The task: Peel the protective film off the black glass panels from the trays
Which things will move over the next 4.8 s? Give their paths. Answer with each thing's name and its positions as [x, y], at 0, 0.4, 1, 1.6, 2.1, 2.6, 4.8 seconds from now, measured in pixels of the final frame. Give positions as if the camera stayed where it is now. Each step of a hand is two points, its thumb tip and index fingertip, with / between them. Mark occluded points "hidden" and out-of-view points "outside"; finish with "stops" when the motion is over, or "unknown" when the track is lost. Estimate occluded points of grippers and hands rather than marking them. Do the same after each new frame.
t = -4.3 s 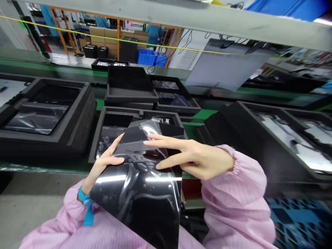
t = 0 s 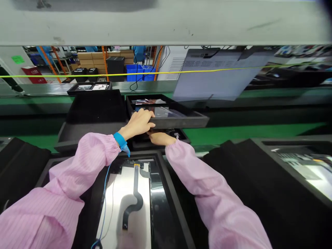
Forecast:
black glass panel with clear film and silver back: [126, 206] [126, 206] [129, 208] [131, 209] outside outside outside
black foam tray with panels: [166, 111] [155, 120] [144, 134] stops
left hand: [154, 125]/[153, 119] [151, 146]/[150, 140] unknown
right hand: [143, 135]/[143, 131] [178, 175]/[165, 170] [106, 172]/[113, 161] [111, 165]/[116, 160] [109, 162]/[127, 181] unknown

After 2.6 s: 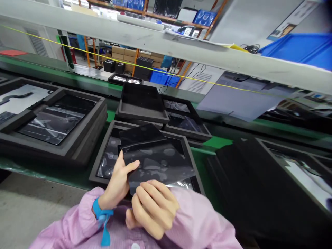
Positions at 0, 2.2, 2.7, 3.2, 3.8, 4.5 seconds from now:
black glass panel with clear film and silver back: [153, 159] [145, 181] [140, 178] [127, 180] [145, 167] [159, 166]
left hand: [142, 159]/[132, 143] [123, 187]/[114, 156] [120, 186]/[108, 155] [115, 195]/[93, 161] [127, 148]/[130, 135] [135, 150]/[136, 132]
right hand: [130, 205]/[134, 200] outside [162, 234]/[155, 231] [160, 245]/[144, 231] [175, 139]/[178, 149] [179, 143]/[182, 152]

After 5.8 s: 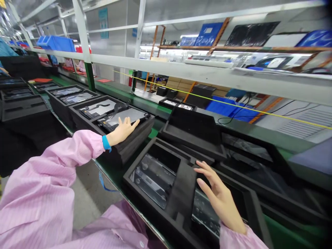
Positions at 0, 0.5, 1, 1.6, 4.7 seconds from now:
stack of black foam trays: [112, 124] [112, 124] [112, 124] [112, 124] [134, 106]
right hand: [196, 180]/[193, 172] [195, 181]/[192, 175] [193, 180]/[193, 176] [198, 179]/[198, 176] unknown

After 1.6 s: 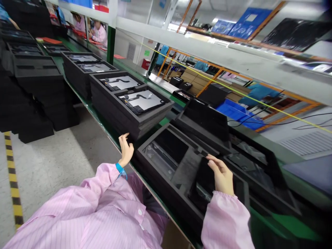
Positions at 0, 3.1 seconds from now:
stack of black foam trays: [130, 104] [154, 86]
left hand: [130, 145]/[130, 134] [152, 101]/[148, 99]

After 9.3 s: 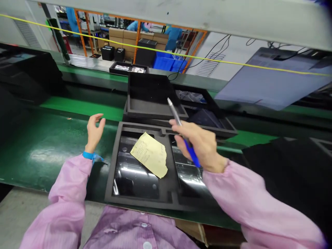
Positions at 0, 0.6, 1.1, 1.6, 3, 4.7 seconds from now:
yellow paper note: [150, 154] [142, 154] [141, 153] [141, 154] [142, 154] outside
blue ballpoint pen: [184, 134] [159, 147] [155, 151] [154, 152] [154, 152] hidden
left hand: [104, 120]/[104, 115] [129, 140]/[134, 143] [132, 141]/[134, 143] [131, 141]/[133, 143] [131, 141]/[134, 142] [114, 128]/[113, 126]
right hand: [179, 129]/[177, 133] [133, 152]/[139, 155] [133, 153]/[142, 157] stops

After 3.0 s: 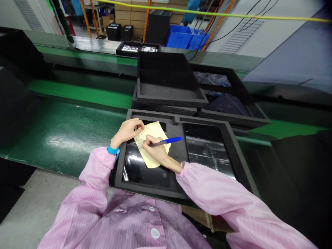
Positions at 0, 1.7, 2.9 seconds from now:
black glass panel with clear film: [145, 163] [145, 163] [148, 121]
left hand: [140, 130]/[143, 131] [122, 117]/[121, 114] [189, 196]/[167, 160]

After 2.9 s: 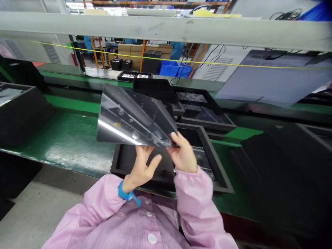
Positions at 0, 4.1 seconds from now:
black glass panel with clear film: [136, 118] [170, 163]
left hand: [157, 156]/[146, 139] [140, 140]/[138, 129]
right hand: [170, 135]/[171, 133] [183, 132]/[182, 137]

